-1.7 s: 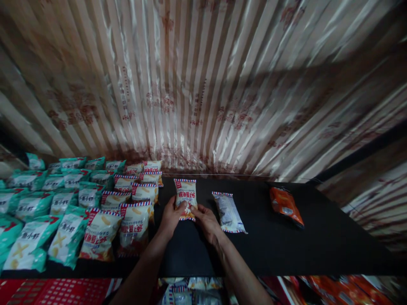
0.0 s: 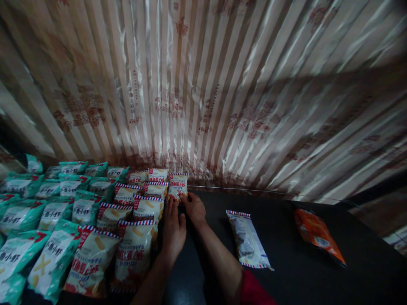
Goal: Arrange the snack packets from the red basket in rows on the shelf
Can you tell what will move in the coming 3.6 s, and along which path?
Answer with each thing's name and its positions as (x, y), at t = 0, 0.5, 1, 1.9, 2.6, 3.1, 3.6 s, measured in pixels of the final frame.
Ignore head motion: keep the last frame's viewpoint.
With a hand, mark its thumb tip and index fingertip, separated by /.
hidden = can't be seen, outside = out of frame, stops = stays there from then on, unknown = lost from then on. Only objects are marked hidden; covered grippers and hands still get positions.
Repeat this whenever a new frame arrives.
left hand: (180, 215)/(177, 200) (179, 215)/(176, 200) (180, 216)/(178, 200) (210, 300)/(225, 280) outside outside outside
right hand: (182, 195)/(183, 197) (182, 195)/(185, 196) (184, 198)/(185, 194) (219, 280)/(210, 259) outside outside outside

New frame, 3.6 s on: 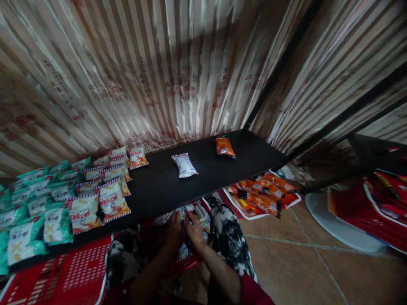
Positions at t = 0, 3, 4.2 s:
cream and orange snack packet with striped edges: hidden (185, 258) (178, 249)
right hand: (188, 219)/(185, 211) (191, 273)/(185, 252) (189, 256)/(184, 244)

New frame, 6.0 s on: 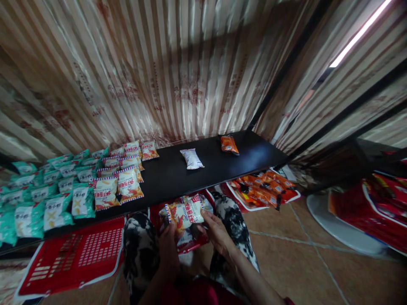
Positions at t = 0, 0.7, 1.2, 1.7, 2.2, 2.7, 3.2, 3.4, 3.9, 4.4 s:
cream and orange snack packet with striped edges: (186, 213) (190, 212) (190, 209) (191, 206) (185, 209) (179, 204) (174, 193) (173, 191) (173, 179) (168, 167)
left hand: (176, 220)/(180, 222) (191, 227)/(189, 229) (186, 226)/(185, 228) (172, 224)/(172, 221) (178, 218)/(177, 215) (172, 211)/(173, 211) (168, 201)/(169, 201) (167, 199)/(168, 199) (165, 187)/(165, 188) (160, 177)/(162, 176)
right hand: (201, 211)/(199, 212) (205, 206)/(200, 204) (195, 217)/(190, 210) (196, 211)/(190, 207) (189, 215)/(184, 208) (184, 212)/(179, 203) (179, 203)/(175, 196) (177, 200)/(174, 194) (175, 187)/(173, 186) (169, 173)/(169, 173)

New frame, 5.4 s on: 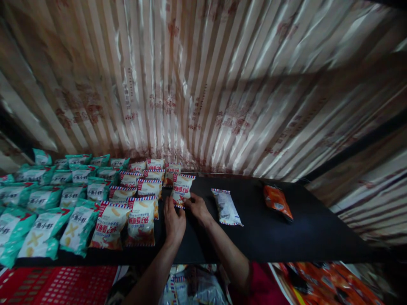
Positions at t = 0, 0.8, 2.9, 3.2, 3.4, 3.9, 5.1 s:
cream and orange snack packet with striped edges: (182, 189) (177, 184) (174, 182) (173, 182) (171, 184) stops
left hand: (178, 209)/(172, 196) (179, 209)/(174, 195) (178, 209)/(177, 195) (179, 210)/(178, 196) (180, 212)/(180, 200) (188, 242)/(197, 229) outside

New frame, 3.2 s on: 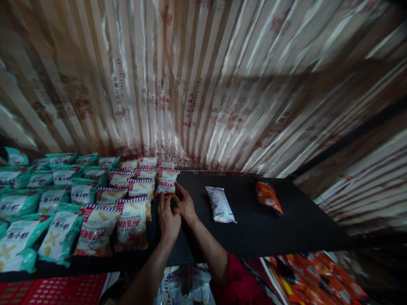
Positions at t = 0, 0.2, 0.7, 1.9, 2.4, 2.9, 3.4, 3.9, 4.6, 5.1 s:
cream and orange snack packet with striped edges: hidden hidden hidden hidden (208, 289) outside outside outside outside outside
left hand: (173, 210)/(172, 196) (174, 212)/(174, 199) (182, 243)/(191, 229) outside outside/(196, 281) outside/(200, 303) outside (197, 299)/(194, 301) outside/(201, 300) outside
right hand: (174, 196)/(177, 185) (177, 200)/(178, 191) (188, 229)/(183, 220) (222, 285)/(224, 270) outside/(211, 289) outside/(206, 304) outside/(215, 300) outside outside outside

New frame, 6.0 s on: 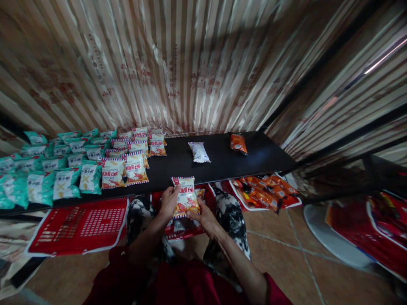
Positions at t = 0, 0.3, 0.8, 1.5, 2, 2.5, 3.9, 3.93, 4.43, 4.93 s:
cream and orange snack packet with striped edges: (186, 197) (186, 196) (185, 198) (186, 200) (184, 195) (180, 191) (168, 154) (168, 154) (161, 151) (157, 149)
left hand: (181, 185)/(179, 193) (181, 184)/(179, 193) (180, 188)/(180, 193) (182, 191)/(183, 192) (181, 196)/(181, 194) (176, 193)/(177, 192) (167, 175)/(168, 164) (167, 174)/(167, 164) (166, 171)/(165, 161) (165, 170)/(164, 160)
right hand: (187, 213)/(188, 198) (188, 212)/(191, 191) (195, 198)/(189, 194) (192, 195)/(188, 193) (189, 192)/(185, 190) (182, 193)/(180, 192) (169, 158)/(171, 158) (168, 158)/(170, 158) (162, 154)/(163, 153) (160, 153)/(160, 151)

